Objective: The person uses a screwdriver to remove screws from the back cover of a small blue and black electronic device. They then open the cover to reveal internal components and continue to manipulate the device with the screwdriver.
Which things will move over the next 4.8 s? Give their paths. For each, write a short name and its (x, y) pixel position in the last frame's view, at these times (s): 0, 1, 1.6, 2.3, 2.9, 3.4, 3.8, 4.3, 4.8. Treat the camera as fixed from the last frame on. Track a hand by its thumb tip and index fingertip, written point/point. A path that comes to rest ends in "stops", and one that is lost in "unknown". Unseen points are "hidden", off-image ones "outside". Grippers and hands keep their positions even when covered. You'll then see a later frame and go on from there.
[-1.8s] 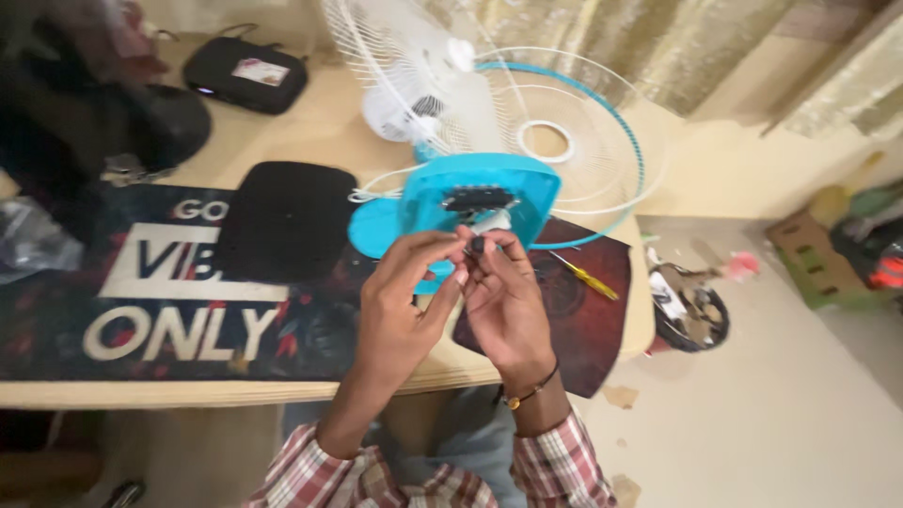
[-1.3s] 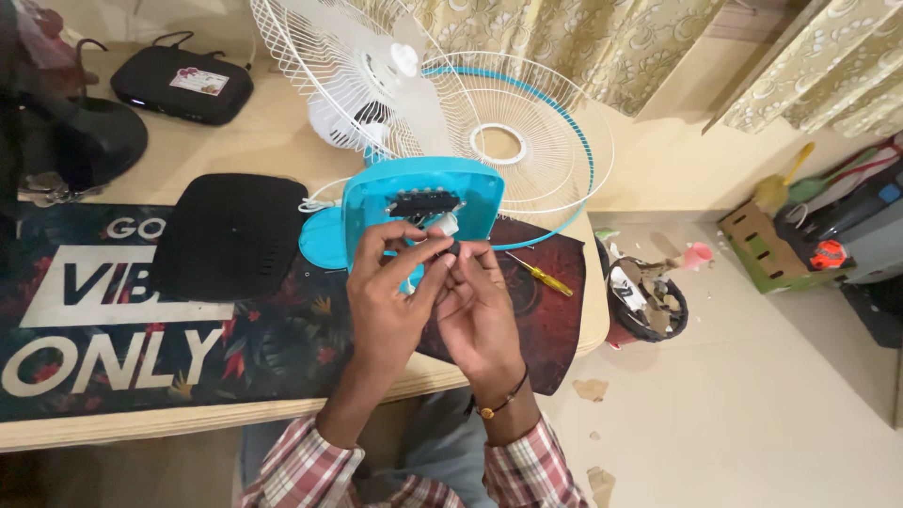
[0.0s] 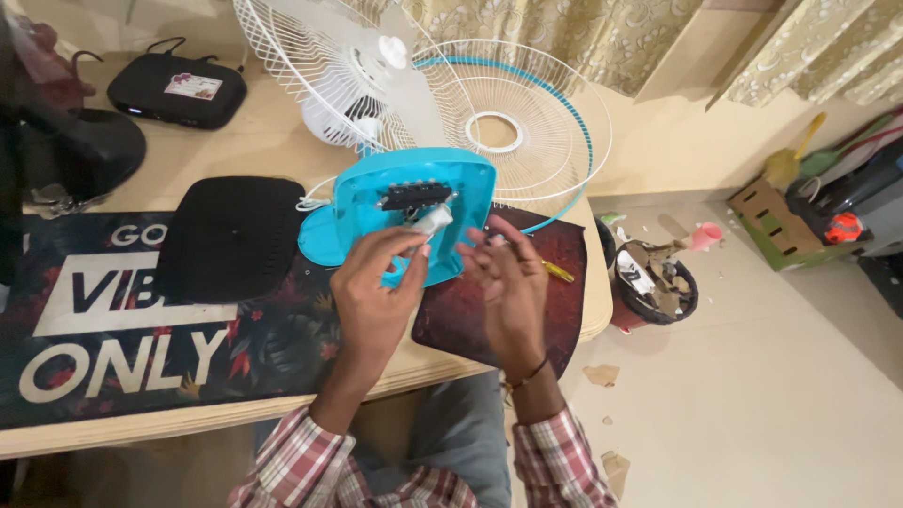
yellow-handled screwdriver: (553, 270) (553, 270) (553, 270) (553, 270) (553, 270) (531, 254) (536, 257) (513, 252) (414, 260)
small black plastic piece: (491, 236) (532, 276) hidden hidden hidden hidden hidden hidden hidden
left hand: (423, 250)/(418, 238) (507, 277)/(508, 258) (511, 269)/(521, 248) (518, 269)/(520, 248) (381, 282)/(375, 264) (360, 238)/(338, 210) (365, 233)/(348, 213) (354, 165)/(340, 137) (370, 152)/(397, 152)
right hand: (499, 244)/(492, 225) (532, 281)/(538, 273) (530, 274)/(533, 258) (535, 270)/(539, 261) (539, 285)/(541, 279) (538, 262)/(550, 244) (541, 269)/(552, 265) (507, 261)/(510, 247) (427, 253)/(398, 259)

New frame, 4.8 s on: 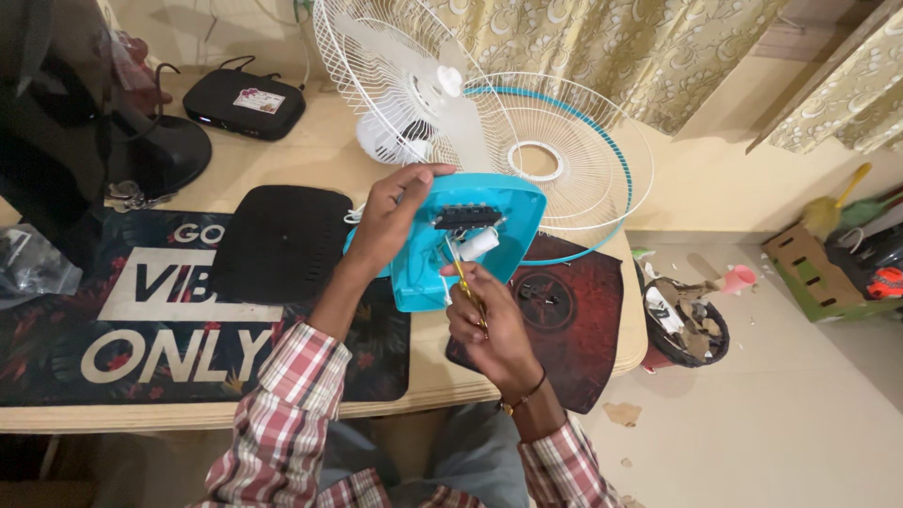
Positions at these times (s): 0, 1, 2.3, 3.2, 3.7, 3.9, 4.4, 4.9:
yellow-handled screwdriver: (463, 278) (441, 267) (449, 251) (456, 258) (449, 270) (450, 270) (450, 271) (449, 256)
left hand: (430, 174)/(453, 175) (409, 182)/(413, 209) (425, 187)/(430, 200) (424, 186)/(424, 208) stops
right hand: (473, 272)/(445, 275) (454, 262)/(428, 278) (446, 262)/(459, 271) (456, 267)/(437, 274) (459, 261)/(438, 278) (459, 261)/(440, 278) (453, 260)/(437, 281) (452, 250)/(454, 276)

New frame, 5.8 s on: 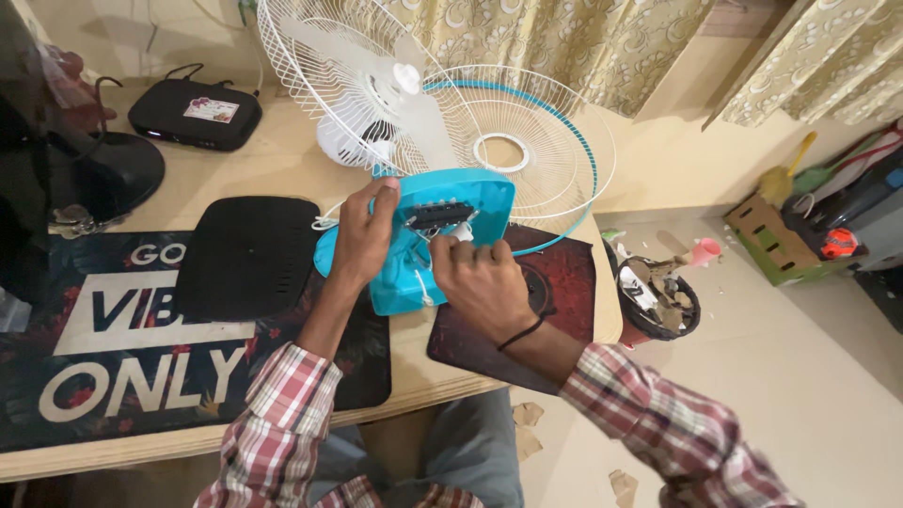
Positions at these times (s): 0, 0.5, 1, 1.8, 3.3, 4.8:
yellow-handled screwdriver: (426, 240) (433, 278) (421, 251) (423, 240) (425, 265) (425, 245)
right hand: (452, 248)/(460, 253) (425, 252)/(413, 283) (425, 250)/(431, 275) (427, 252)/(443, 259) (433, 259)/(408, 268) (434, 259)/(443, 249)

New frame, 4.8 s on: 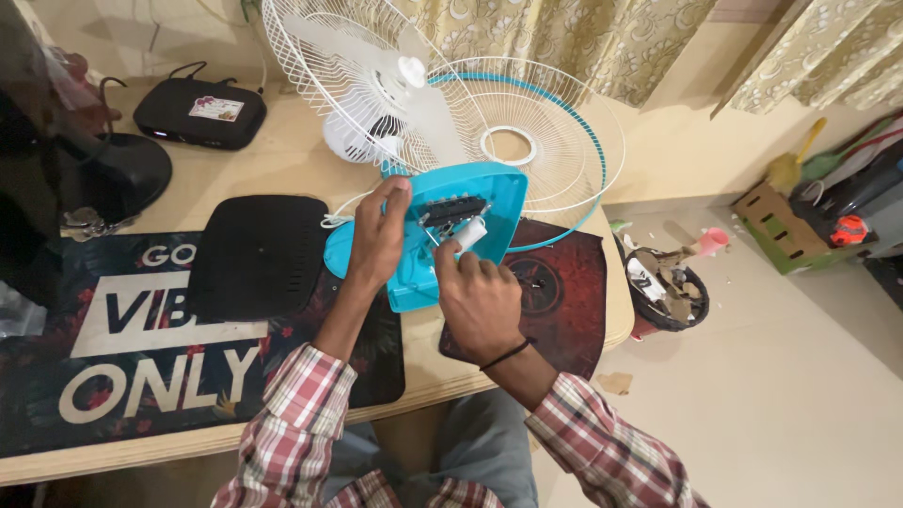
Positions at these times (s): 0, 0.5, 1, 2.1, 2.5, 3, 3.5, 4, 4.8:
yellow-handled screwdriver: (435, 244) (440, 282) (431, 258) (449, 264) (452, 276) (439, 271) (450, 282) (439, 262) (439, 247)
left hand: (403, 187)/(407, 206) (404, 189)/(415, 196) (407, 188)/(409, 205) (396, 195)/(416, 190) (394, 191)/(419, 191) (395, 193)/(419, 198) (400, 189)/(412, 206) stops
right hand: (444, 258)/(453, 248) (438, 258)/(431, 282) (434, 251)/(432, 277) (443, 274)/(449, 272) (446, 279)/(434, 279) (444, 261)/(416, 286) (446, 261)/(438, 280) (445, 257)/(446, 276) (445, 256)/(454, 261)

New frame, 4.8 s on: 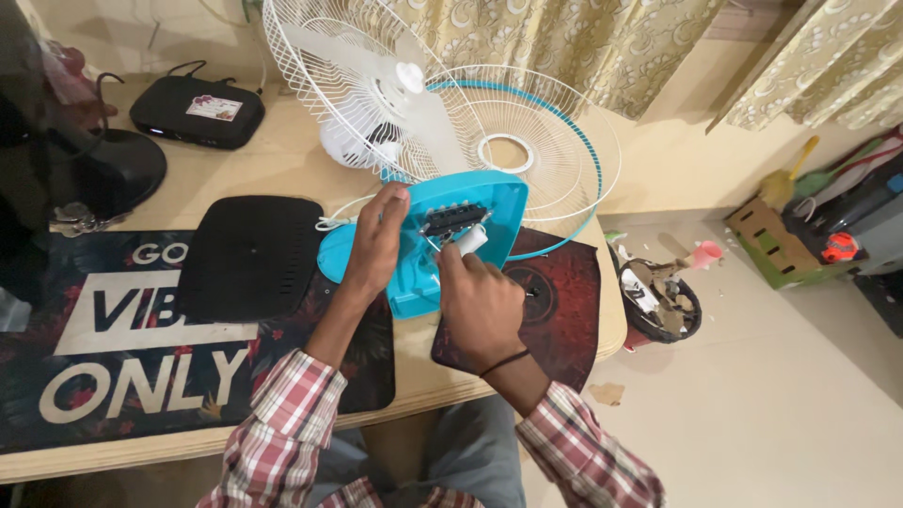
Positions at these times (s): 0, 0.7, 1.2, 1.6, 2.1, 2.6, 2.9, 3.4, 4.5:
yellow-handled screwdriver: (436, 250) (439, 267) (433, 256) (433, 245) (434, 249) (438, 274) (431, 263) (433, 249) (436, 272)
right hand: (442, 259)/(450, 264) (445, 261)/(441, 278) (438, 258)/(438, 284) (444, 263)/(456, 265) (435, 261)/(448, 270) (439, 264)/(438, 283) (436, 258)/(439, 281) (435, 260)/(445, 262) (442, 265)/(421, 280)

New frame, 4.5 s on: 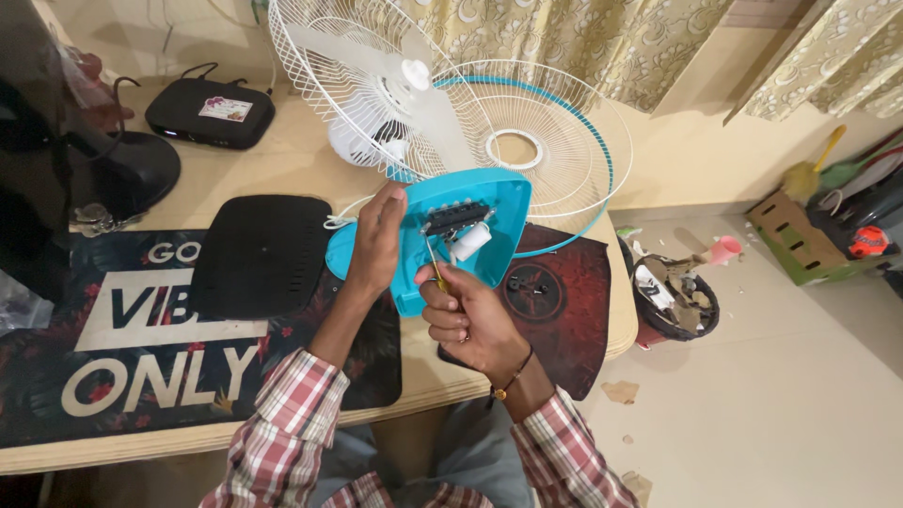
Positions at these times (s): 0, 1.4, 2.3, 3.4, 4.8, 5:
yellow-handled screwdriver: (437, 272) (434, 253) (443, 269) (439, 279) (435, 250) (435, 249)
left hand: (399, 193)/(418, 198) (402, 197)/(409, 213) (400, 198)/(402, 215) (393, 193)/(395, 217) (406, 193)/(416, 209) (403, 196)/(413, 210)
right hand: (444, 266)/(422, 281) (441, 256)/(441, 283) (439, 270)/(437, 276) (440, 266)/(413, 283) (439, 265)/(450, 273) (438, 258)/(450, 266)

